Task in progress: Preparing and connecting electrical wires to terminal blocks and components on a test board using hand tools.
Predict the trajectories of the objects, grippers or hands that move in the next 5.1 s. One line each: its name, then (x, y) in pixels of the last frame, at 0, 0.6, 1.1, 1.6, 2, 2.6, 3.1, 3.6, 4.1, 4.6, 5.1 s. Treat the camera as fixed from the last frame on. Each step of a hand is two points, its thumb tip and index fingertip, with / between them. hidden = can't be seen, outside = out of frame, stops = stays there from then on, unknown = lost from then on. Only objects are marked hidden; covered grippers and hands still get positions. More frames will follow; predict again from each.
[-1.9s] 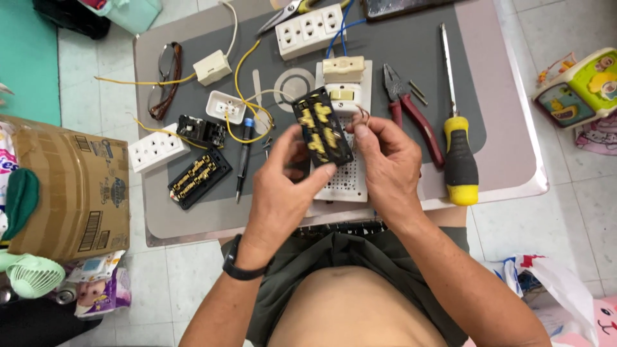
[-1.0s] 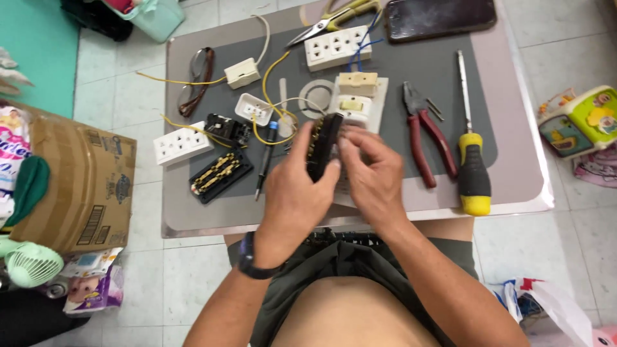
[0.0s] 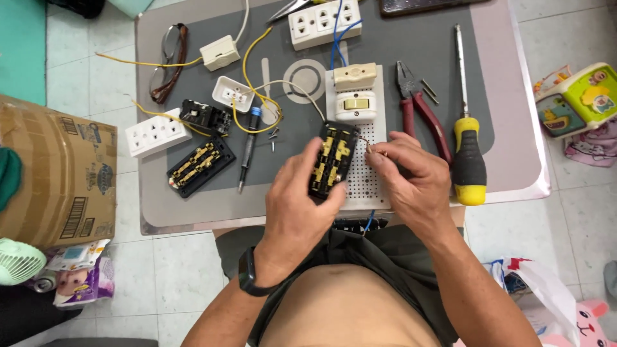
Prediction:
black socket base with brass contacts: (333, 160) (333, 141) (341, 142) (348, 146) (351, 147) (352, 148) (354, 144) (361, 148) (355, 146) (363, 145) (361, 145)
short white wire with stripped copper end: (366, 145) (354, 151) (352, 144) (352, 148) (352, 151) (352, 155) (354, 156) hidden hidden hidden hidden
left hand: (339, 186)/(317, 140) (306, 161)/(321, 131) (314, 157)/(328, 130) (335, 177)/(329, 137) (348, 183)/(334, 138) (358, 178)/(339, 133) (358, 184)/(345, 135) (361, 187)/(354, 136) (344, 180)/(356, 133) (344, 181)/(354, 134) (357, 178)/(356, 131)
right hand: (373, 159)/(368, 149) (367, 153)/(360, 159) (366, 145)/(358, 147) (368, 146)/(361, 151) (364, 151)/(361, 152) (370, 157)/(363, 158) (369, 169)/(379, 139) (376, 166)/(364, 151) (369, 159)/(368, 167) (387, 151)/(384, 146) (372, 160)/(371, 152)

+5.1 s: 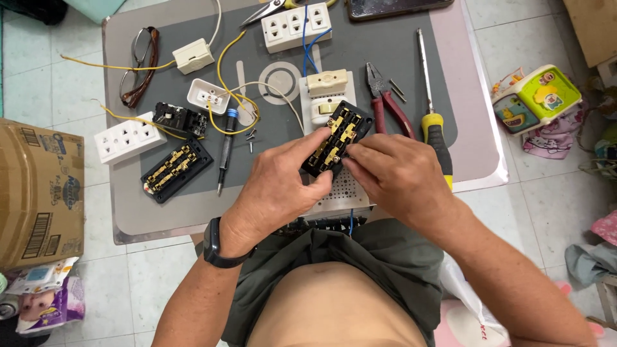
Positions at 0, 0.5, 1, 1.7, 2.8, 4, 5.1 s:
black socket base with brass contacts: (337, 141) (337, 141) (334, 145) (332, 140) (333, 131) (313, 141) (310, 134)
left hand: (334, 172)/(332, 127) (337, 173)/(325, 130) (329, 180)/(324, 142) (327, 177)/(319, 135) (330, 156)/(334, 156) (314, 165)/(308, 162) (299, 154)/(303, 156)
right hand: (348, 155)/(346, 147) (349, 155)/(348, 145) (348, 164)/(342, 161) (351, 145)/(344, 143) (337, 157)/(343, 139) (291, 39)/(271, 21) (446, 170)/(467, 146)

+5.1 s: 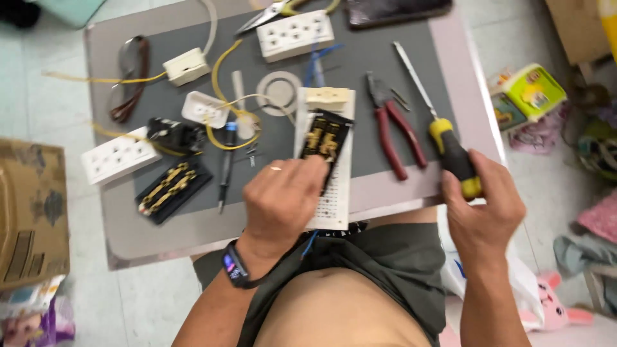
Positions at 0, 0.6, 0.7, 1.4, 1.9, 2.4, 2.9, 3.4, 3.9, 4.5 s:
black socket base with brass contacts: (324, 145) (322, 142) (333, 141) (342, 152) (348, 140) (346, 145) (352, 145) stops
small thin black screwdriver: (263, 180) (263, 180) (263, 180) hidden hidden (447, 148) (409, 168) (405, 170) (402, 168) (396, 179)
left hand: (311, 165)/(318, 168) (317, 170)/(316, 164) (334, 176)/(332, 170) (347, 193)/(328, 149) (365, 183)/(355, 159) (339, 163)/(342, 152) (362, 185)/(334, 138) (358, 183)/(337, 142) stops
right hand: (452, 176)/(473, 153) (353, 232)/(360, 187) (351, 221)/(363, 174) (248, 172)/(256, 182) (259, 162)/(260, 169) (441, 157)/(455, 137) (410, 173)/(426, 163) (405, 177)/(414, 168) (396, 166)/(399, 165) (390, 178)/(388, 179)

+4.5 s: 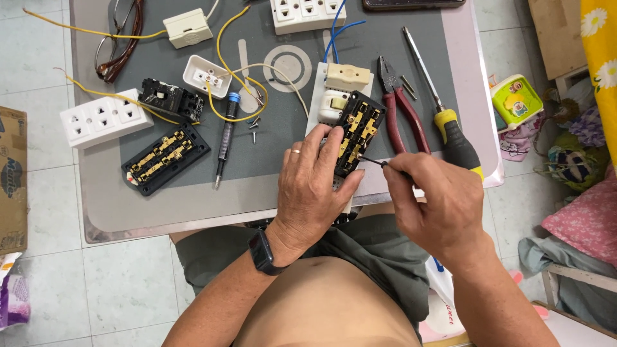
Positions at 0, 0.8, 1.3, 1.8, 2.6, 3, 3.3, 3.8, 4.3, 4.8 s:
black socket base with brass contacts: (355, 133) (353, 131) (346, 130) (343, 119) (352, 120) (346, 120) (342, 121) (343, 118) (347, 112) (349, 109)
small thin black screwdriver: (397, 171) (380, 162) (380, 165) (380, 168) (365, 163) (358, 160) (353, 158) stops
short white wire with stripped copper end: (359, 138) (359, 138) (359, 138) (359, 138) (364, 131) (363, 129) (360, 129) (362, 127) (362, 123) (364, 118)
left hand: (355, 172)/(339, 128) (354, 170)/(336, 126) (341, 167)/(327, 123) (334, 157)/(325, 112) (343, 138)/(351, 133) (338, 144)/(340, 141) (339, 147)/(337, 142) (347, 144)/(339, 153) (354, 138)/(351, 140) (358, 128)/(358, 124)
right hand: (393, 168)/(394, 168) (377, 163)/(366, 135) (396, 159)/(385, 143) (370, 163)/(370, 139) (357, 140)/(346, 133) (353, 144)/(346, 133) (350, 147)/(343, 138) (351, 147)/(345, 136) (355, 150)/(346, 131) (354, 153)/(349, 124)

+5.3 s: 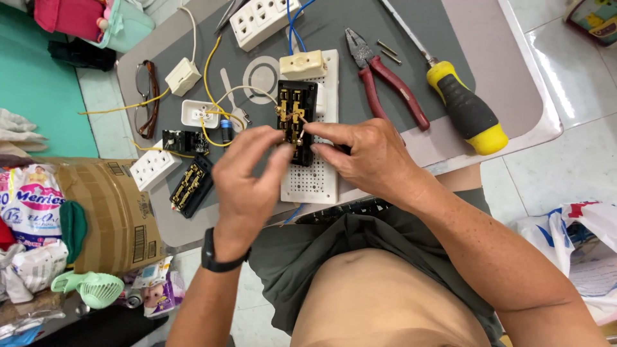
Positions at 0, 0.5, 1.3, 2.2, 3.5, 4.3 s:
black socket base with brass contacts: (296, 122) (294, 115) (292, 122) (289, 119) (288, 121) (283, 129)
small thin black screwdriver: (341, 148) (341, 149) (336, 137) (331, 127) (335, 121) hidden
left hand: (285, 145)/(286, 135) (299, 138)/(298, 140) (282, 125)/(288, 117) (281, 147)/(281, 142) (291, 154)/(281, 122) (291, 160)/(274, 133)
right hand: (326, 144)/(306, 125) (323, 145)/(304, 129) (307, 135)/(300, 122) (299, 132)/(304, 128) (307, 129)/(306, 124) (286, 155)/(292, 151)

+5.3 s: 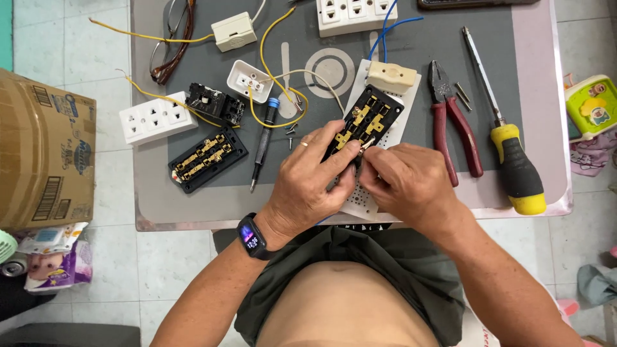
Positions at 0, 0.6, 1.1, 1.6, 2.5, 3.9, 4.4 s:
black socket base with brass contacts: (364, 125) (367, 123) (361, 121) (370, 113) (373, 117) (363, 123) (364, 125)
small thin black screwdriver: hidden hidden hidden hidden (572, 281) (452, 170) (417, 157)
left hand: (351, 163)/(363, 141) (352, 159)/(361, 141) (359, 146)/(352, 150) (351, 154)/(351, 149) (367, 147)/(366, 134) (360, 160)/(352, 137) (364, 159)/(358, 142)
right hand: (371, 150)/(366, 160) (384, 147)/(374, 144) (424, 145)/(419, 135) (367, 216)/(363, 186) (546, 306)/(590, 247) (498, 144)/(460, 115) (417, 150)/(415, 155)

